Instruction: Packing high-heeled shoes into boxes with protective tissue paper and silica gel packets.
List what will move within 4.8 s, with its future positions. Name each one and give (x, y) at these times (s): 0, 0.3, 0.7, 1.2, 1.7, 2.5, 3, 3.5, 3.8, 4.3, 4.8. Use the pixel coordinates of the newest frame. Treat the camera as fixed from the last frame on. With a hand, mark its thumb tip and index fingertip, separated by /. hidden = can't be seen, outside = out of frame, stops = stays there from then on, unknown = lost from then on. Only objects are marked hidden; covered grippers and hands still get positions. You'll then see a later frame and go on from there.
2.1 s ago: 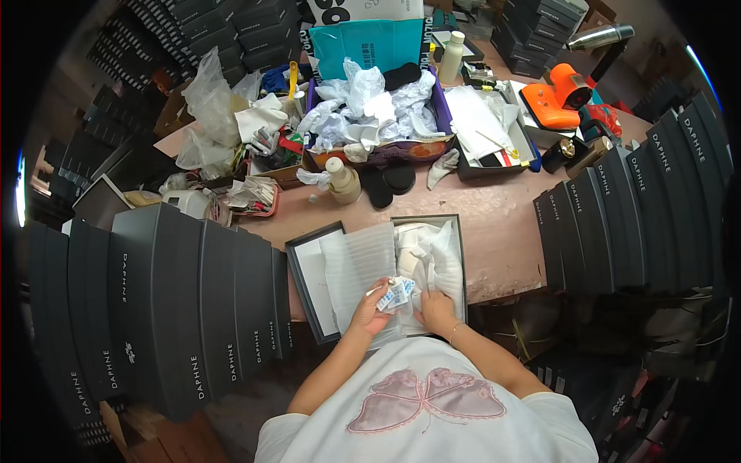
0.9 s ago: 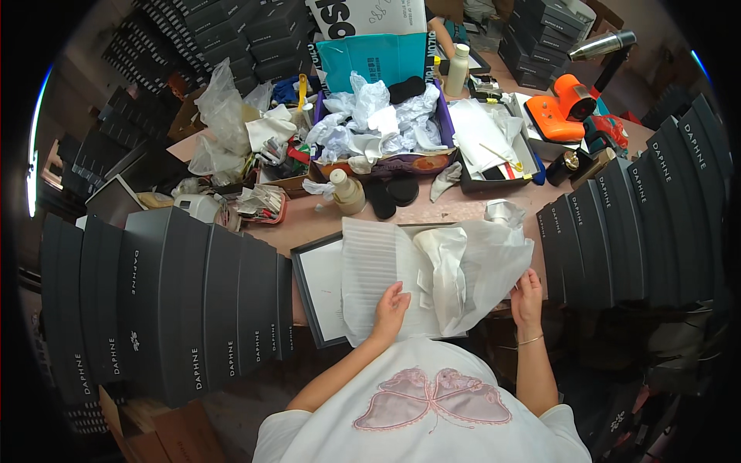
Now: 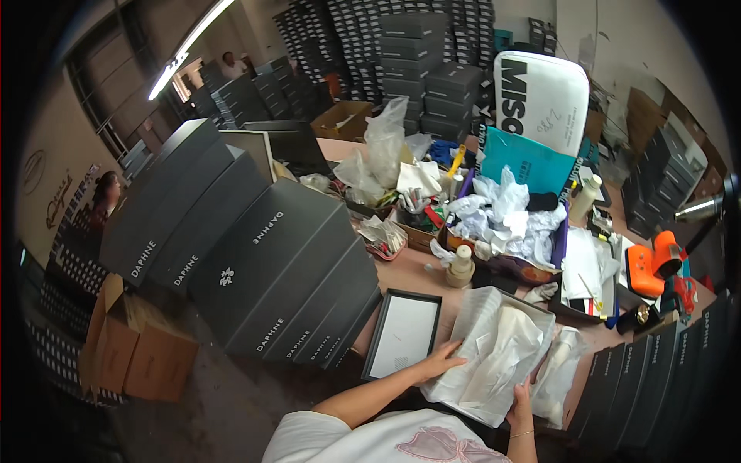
cream satin high-heeled shoe: (507, 347) (495, 353) (487, 350) (470, 353) (513, 344) (581, 356) (588, 343) (568, 372) (510, 358) (490, 369) (473, 359)
white tissue shoe bag: (505, 353) (495, 358) (488, 353) (471, 342) (503, 346) (527, 322) (490, 360) (474, 330) stops
white ribbed protective wrapping sheet: (484, 353) (522, 357) stops
crumpled white paper stuffing: hidden hidden hidden hidden hidden hidden (566, 375) (542, 392) (483, 345) (466, 368) (496, 347)
left hand: (461, 360)/(460, 342) (470, 366)/(459, 342) (468, 357)/(466, 346) (464, 346)/(471, 346) (466, 304)/(480, 307) (463, 276)/(466, 275) (504, 358)/(506, 357) (506, 329)/(513, 331) (468, 369)/(476, 366) (463, 390)/(459, 362) (445, 366)/(448, 356)
right hand: (517, 386)/(525, 370) (505, 365)/(522, 348) (502, 353)/(510, 336) (514, 351)/(513, 355) (505, 381)/(507, 367) (566, 375)/(573, 361) (576, 374)/(588, 366) (549, 390)/(556, 375) (493, 352)/(500, 343) (454, 381)/(466, 361) (486, 362)/(501, 349)

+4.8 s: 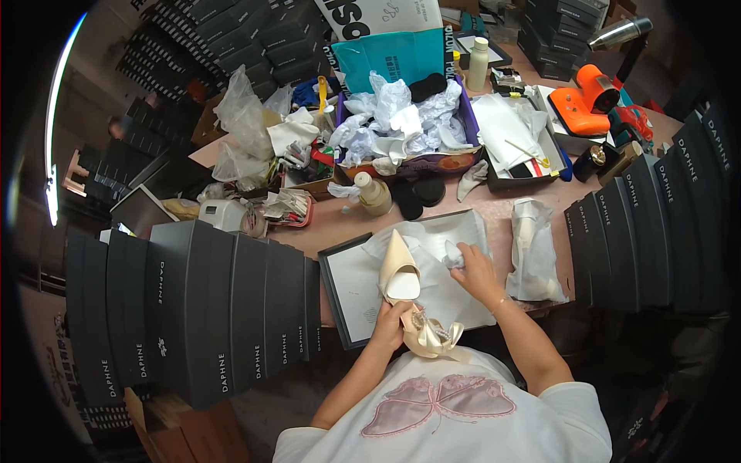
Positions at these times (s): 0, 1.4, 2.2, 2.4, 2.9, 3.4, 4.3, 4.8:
cream satin high-heeled shoe: (409, 299) (421, 320) (425, 314) (420, 320) (427, 316) (426, 310) (422, 314) (433, 307)
crumpled white paper stuffing: (453, 255) (451, 260) (451, 260) (451, 260) (451, 260) (447, 260) (449, 260) (427, 288)
white toe shaper insert: (403, 286) (445, 244) (445, 244) (445, 244) (443, 238) (420, 298) (419, 295) hidden
left hand: (408, 302)/(408, 289) (400, 255)/(409, 256) (398, 264)/(405, 257) (392, 274)/(399, 263) (400, 305)/(428, 301) (419, 303)/(431, 303) (409, 303)/(429, 307) (416, 292)/(427, 287)
right hand: (450, 275)/(457, 255) (387, 302)/(394, 270) (387, 306)/(387, 281) (401, 323)/(396, 304) (448, 246)/(447, 242) (442, 250)/(443, 236) (444, 265)/(440, 253) (433, 303)/(428, 290)

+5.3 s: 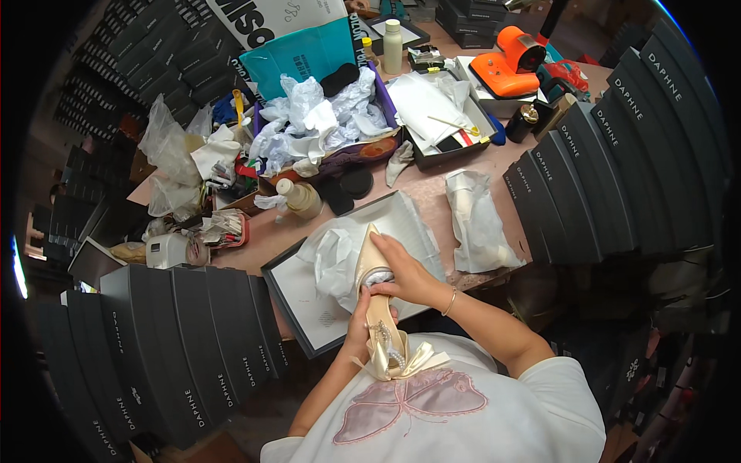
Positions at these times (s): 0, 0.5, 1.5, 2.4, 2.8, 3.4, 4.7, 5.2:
cream satin high-heeled shoe: (477, 221) (474, 219) (337, 288) (379, 320) (363, 315) (365, 314) (370, 317) (372, 312)
cream satin high-heeled shoe: (380, 303) (393, 265) (375, 257) stops
white tissue shoe bag: (479, 222) (476, 219) (332, 311) (275, 275) stops
crumpled white paper stuffing: hidden hidden hidden (403, 294) (353, 288) (385, 255) (399, 256) hidden
white toe shaper insert: hidden hidden hidden hidden hidden (355, 296) (383, 299) (401, 254)
left hand: (361, 286)/(389, 294) (380, 268)/(373, 253) (303, 298)/(306, 278) (329, 275)/(340, 258) (331, 292)/(373, 282) (330, 301)/(370, 293) (338, 304)/(370, 293) (339, 297)/(362, 288)
right hand: (375, 285)/(375, 234) (473, 248)/(481, 224) (372, 279)/(360, 251) (424, 302)/(414, 272) (365, 298)/(359, 287) (383, 273)/(386, 264) (393, 296)/(393, 289) (327, 292)/(352, 304)

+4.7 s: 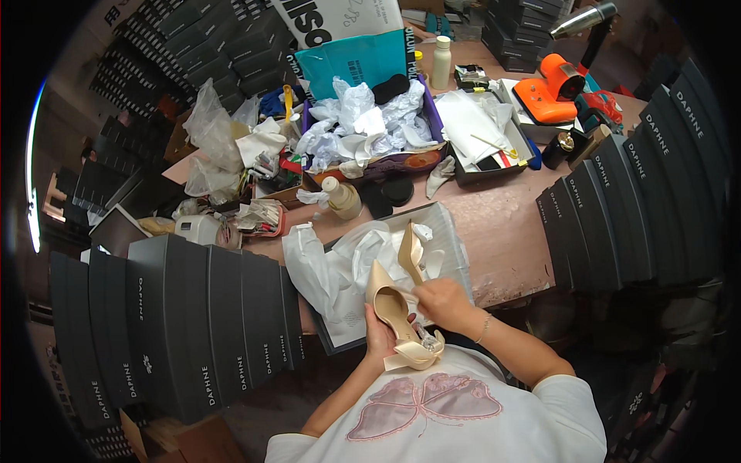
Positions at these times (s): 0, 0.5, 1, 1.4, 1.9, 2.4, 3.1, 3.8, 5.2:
cream satin high-heeled shoe: (397, 318) (400, 313) (400, 320) (401, 323) (403, 321) (398, 304) (406, 305) (395, 314) (404, 299)
crumpled white paper stuffing: (433, 263) hidden hidden hidden hidden hidden hidden (426, 286) (399, 289)
white toe shaper insert: (412, 303) (435, 261) (435, 261) (435, 261) (435, 261) (435, 261) (403, 302) (382, 295) hidden
left hand: (367, 302)/(399, 297) (370, 295)/(392, 291) (363, 265)/(370, 263) (367, 266)/(378, 263) (370, 264)/(381, 258) (358, 294)/(387, 285) (389, 294)/(401, 286) (385, 298)/(401, 292) (381, 285)/(408, 278)
right hand: (423, 301)/(423, 294) (360, 289)/(380, 304) (364, 300)/(360, 283) (363, 308)/(364, 282) (374, 328)/(374, 300) (388, 318)/(386, 303) (415, 295)/(415, 291) (417, 291)/(414, 279) (405, 290)/(410, 281)

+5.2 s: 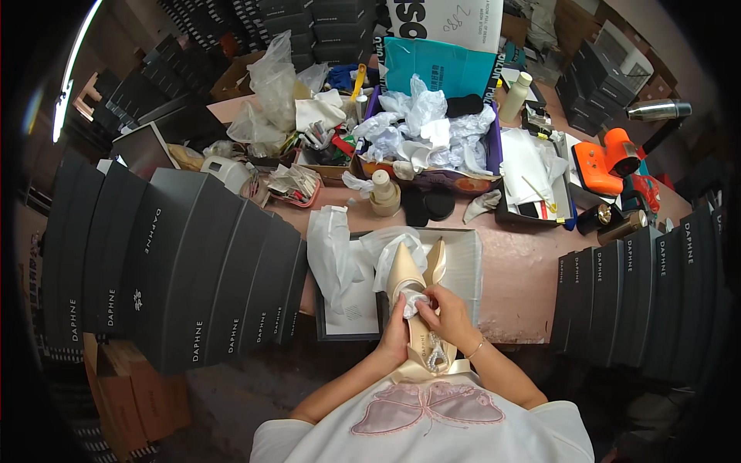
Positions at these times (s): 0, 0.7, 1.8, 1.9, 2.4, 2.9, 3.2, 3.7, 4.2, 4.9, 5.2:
cream satin high-heeled shoe: (416, 313) (471, 325) (551, 264) (524, 264) (466, 295) (481, 283) (482, 286) (485, 286) (515, 271) (511, 290) (511, 290)
cream satin high-heeled shoe: (437, 264) (437, 264) (469, 247) (464, 262) (423, 289) (436, 272) (434, 277) (438, 277) (447, 285) (394, 291) (372, 285)
crumpled white paper stuffing: (413, 301) (475, 302) hidden hidden hidden hidden hidden hidden hidden hidden hidden
left hand: (399, 292)/(425, 294) (466, 312)/(481, 328) (464, 287)/(469, 276) (459, 286)/(469, 275) (410, 276)/(433, 285) (422, 296)/(441, 294) (423, 304)/(440, 300) (428, 297)/(440, 299) (447, 320)/(446, 311) (342, 262)/(388, 256) (321, 254)/(362, 247)
right hand: (421, 305)/(428, 297) (473, 301)/(485, 279) (541, 298)/(535, 291) (524, 300)/(515, 292) (482, 292)/(462, 294) (489, 310)/(480, 323) (489, 320)/(476, 312) (491, 311)/(485, 326) (511, 287)/(517, 284) (422, 362)/(448, 307) (452, 368)/(462, 323)

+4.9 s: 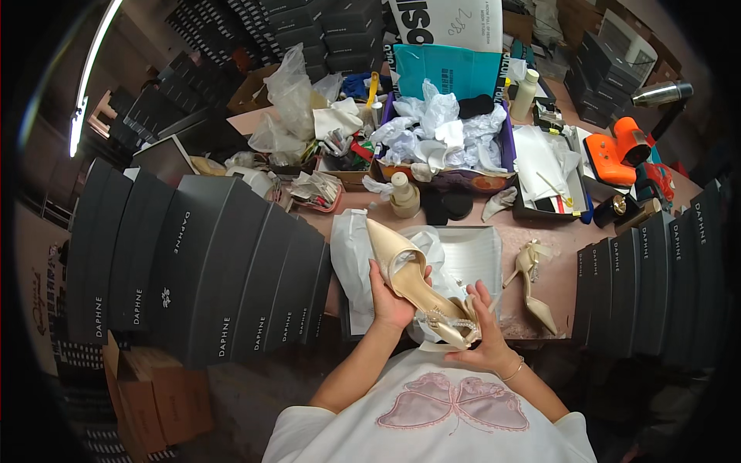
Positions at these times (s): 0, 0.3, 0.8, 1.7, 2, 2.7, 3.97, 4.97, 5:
cream satin high-heeled shoe: (417, 287) (396, 283) (443, 316) (494, 332) (497, 346) (438, 355) (401, 297) (520, 292) (504, 288)
white tissue shoe bag: (350, 257) (350, 257) (350, 257) (378, 210) (388, 273) (413, 300) (407, 313) (527, 287) (510, 283)
white tissue shoe bag: (425, 248) (425, 248) (425, 248) (425, 248) (425, 248) (425, 248) (425, 248) (405, 222) (395, 201)
left hand: (366, 261)/(410, 254) (345, 254)/(384, 246) (400, 243)/(395, 229) (370, 219)/(357, 235) (378, 290)/(374, 284) (398, 377)/(414, 353) (366, 329)/(379, 317) (382, 242)/(387, 231) (366, 226)/(372, 211)
right hand: (445, 355)/(468, 299) (474, 362)/(484, 317) (456, 357)/(460, 321) (520, 374)/(488, 337) (533, 393)/(493, 353) (443, 369)/(425, 349) (379, 338)/(376, 307) (514, 309)/(516, 294) (502, 304)/(503, 289)

